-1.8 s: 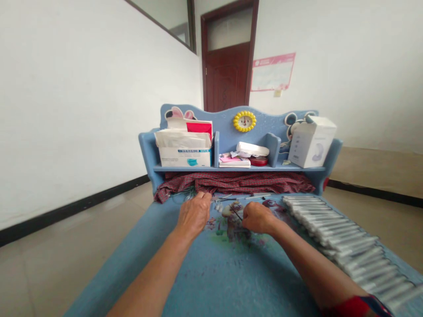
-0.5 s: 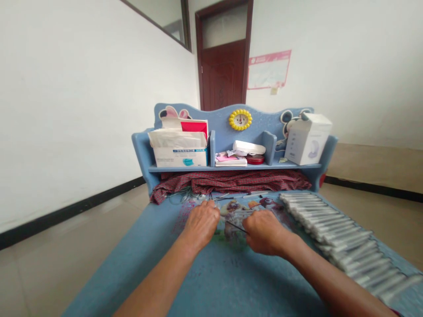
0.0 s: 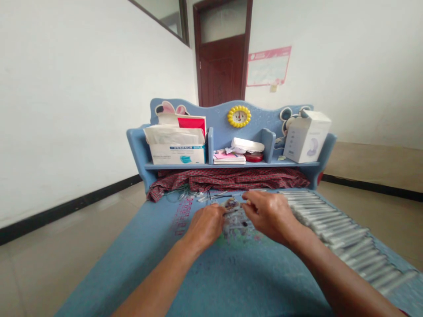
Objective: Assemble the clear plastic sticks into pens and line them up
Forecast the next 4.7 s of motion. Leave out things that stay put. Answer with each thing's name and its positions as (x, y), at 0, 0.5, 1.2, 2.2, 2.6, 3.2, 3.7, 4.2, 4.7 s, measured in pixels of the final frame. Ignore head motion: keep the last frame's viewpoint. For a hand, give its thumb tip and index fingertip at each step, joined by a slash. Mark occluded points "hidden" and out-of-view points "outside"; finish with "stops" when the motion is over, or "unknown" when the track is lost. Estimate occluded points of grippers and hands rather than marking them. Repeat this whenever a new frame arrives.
clear pen barrel with grey grip: (225, 211) (218, 201) (222, 220) (229, 219) (234, 225) (233, 229) (233, 230) (235, 231) (236, 234)
left hand: (224, 217)/(225, 222) (224, 201)/(224, 205) (230, 212)/(231, 214) (232, 225)/(226, 231) (231, 234)/(226, 239) (230, 239)/(227, 243) (229, 240)/(227, 244) (231, 243)/(227, 246) (232, 245)/(231, 247)
right hand: (246, 205)/(244, 205) (258, 202)/(258, 204) (238, 216)/(238, 213) (245, 212)/(243, 208) (243, 221)/(242, 219) (239, 220)/(247, 231) (239, 225)/(245, 230) (240, 224)/(248, 234) (240, 222)/(251, 235)

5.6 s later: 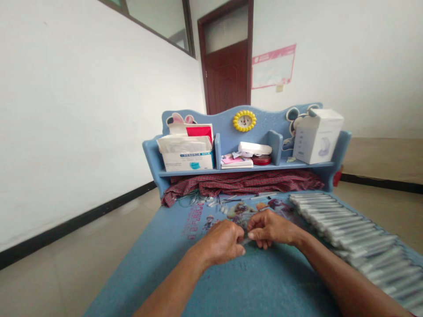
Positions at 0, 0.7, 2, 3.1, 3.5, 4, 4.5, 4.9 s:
clear pen barrel with grey grip: (246, 240) (258, 209) (241, 216) (245, 217) (241, 221) (240, 218) (235, 220) (229, 219)
left hand: (242, 253)/(239, 251) (230, 219)/(232, 217) (226, 215)/(227, 218) (221, 206)/(217, 216) (220, 203)/(218, 212) (223, 202)/(219, 210) (220, 202)/(216, 211) (219, 201)/(216, 210)
right hand: (249, 238)/(251, 238) (263, 212)/(269, 218) (250, 219)/(252, 222) (253, 219)/(256, 226) (249, 222)/(253, 228) (249, 222)/(251, 230) (245, 224)/(246, 231) (238, 233)/(235, 227)

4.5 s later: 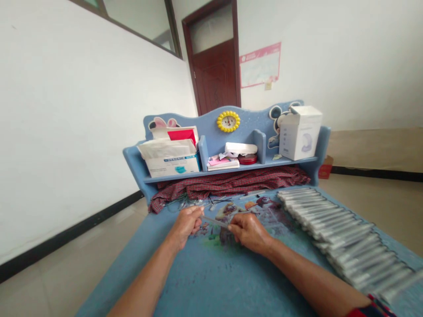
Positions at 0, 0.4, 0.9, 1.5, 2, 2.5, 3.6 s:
clear pen barrel with grey grip: (221, 224) (213, 224) (211, 228) (232, 213) (310, 201) (295, 197) hidden
clear pen cap: (206, 217) (203, 216) (204, 221) (218, 214) hidden hidden hidden
left hand: (205, 207)/(202, 216) (204, 205)/(201, 215) (209, 210)/(205, 218) (215, 208)/(217, 217) (226, 224)/(223, 231) (223, 221)/(219, 229) (207, 218)/(205, 224)
right hand: (231, 227)/(231, 234) (222, 237)/(220, 231) (220, 244)/(215, 236) (248, 217)/(244, 217) (331, 205)/(325, 206) (307, 197)/(303, 198) (249, 215)/(246, 213)

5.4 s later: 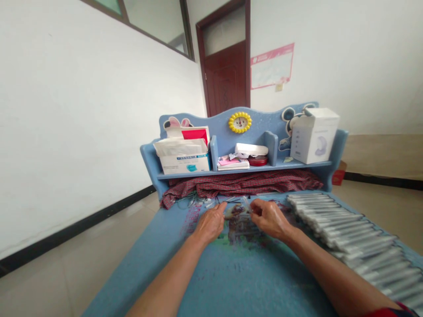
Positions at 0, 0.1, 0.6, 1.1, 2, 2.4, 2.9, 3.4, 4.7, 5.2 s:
clear pen barrel with grey grip: (247, 205) (248, 205) (243, 227) (204, 193) (199, 193) (199, 194) (199, 194) (209, 197) (205, 194) (205, 197)
thin black pen refill: hidden hidden hidden (248, 212) (254, 198) (251, 198) (247, 197) (236, 199) hidden hidden
left hand: (224, 218)/(230, 205) (223, 216)/(228, 201) (222, 216)/(225, 196) (208, 195)/(204, 189) (198, 194)/(196, 190) (197, 194)/(196, 191) (196, 195)/(195, 192) (206, 198)/(204, 193) (202, 188)/(207, 191) (207, 192)/(211, 196)
right hand: (255, 215)/(253, 215) (256, 214)/(254, 214) (246, 229)/(243, 231) (253, 217)/(248, 215) (260, 201)/(265, 198) (260, 201)/(264, 199) (261, 199)/(266, 197) (258, 201)/(262, 200) (271, 202)/(270, 205) (282, 207)/(280, 210)

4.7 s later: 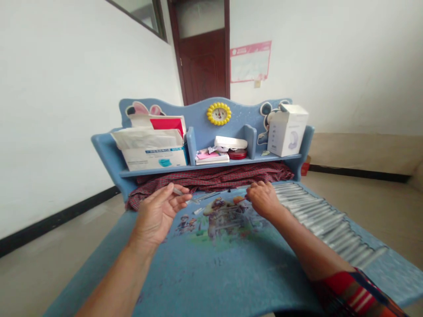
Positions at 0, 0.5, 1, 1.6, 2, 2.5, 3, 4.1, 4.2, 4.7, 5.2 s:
clear pen barrel with grey grip: (179, 192) (179, 195) (201, 206) (212, 214) (213, 214) (214, 216) (216, 224) (217, 227) stops
small black pen end plug: hidden hidden hidden (217, 212) (217, 213) (217, 215) (218, 224) hidden hidden hidden hidden
left hand: (176, 185)/(182, 189) (182, 190)/(187, 194) (206, 204)/(208, 206) (214, 218)/(222, 215) (214, 221)/(222, 224) (212, 222)/(217, 227) (215, 229)/(215, 235) (216, 232)/(215, 236) (216, 232)/(215, 236) (216, 232)/(217, 234) (216, 230)/(218, 232)
right hand: (250, 196)/(249, 199) (260, 199)/(258, 203) (227, 219)/(224, 222) (218, 219)/(220, 218) (219, 219)/(218, 222) (219, 219)/(218, 223) (218, 226)/(221, 230) (220, 227)/(232, 237) (220, 226)/(231, 236) (220, 228)/(232, 236) (219, 233)/(226, 233)

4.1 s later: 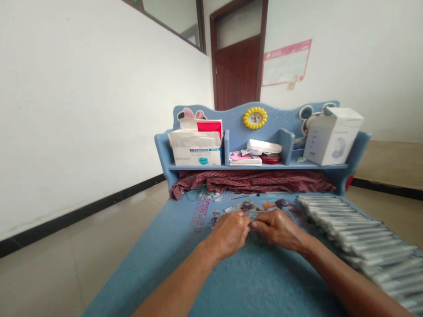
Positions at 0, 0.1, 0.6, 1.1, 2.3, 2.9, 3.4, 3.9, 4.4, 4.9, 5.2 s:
clear pen barrel with grey grip: (251, 224) (251, 223) (252, 223) (253, 224) (249, 221) (257, 206) (257, 206) (252, 210) (251, 212) (246, 213) (245, 211)
left hand: (249, 228)/(247, 232) (249, 228)/(247, 232) (249, 228)/(249, 230) (249, 227)/(250, 229) (243, 222)/(244, 223) (216, 200)/(216, 202) (214, 202)/(215, 204) (225, 208)/(223, 207) (222, 206)/(223, 206) (227, 201)/(224, 205) (227, 198)/(224, 201)
right hand: (253, 224)/(265, 236) (254, 223)/(264, 235) (254, 225)/(265, 236) (253, 230)/(259, 231) (254, 223)/(262, 229) (263, 208)/(264, 215) (264, 209)/(264, 216) (261, 214)/(260, 219) (261, 215)/(261, 220) (258, 217)/(262, 228) (257, 215)/(261, 227)

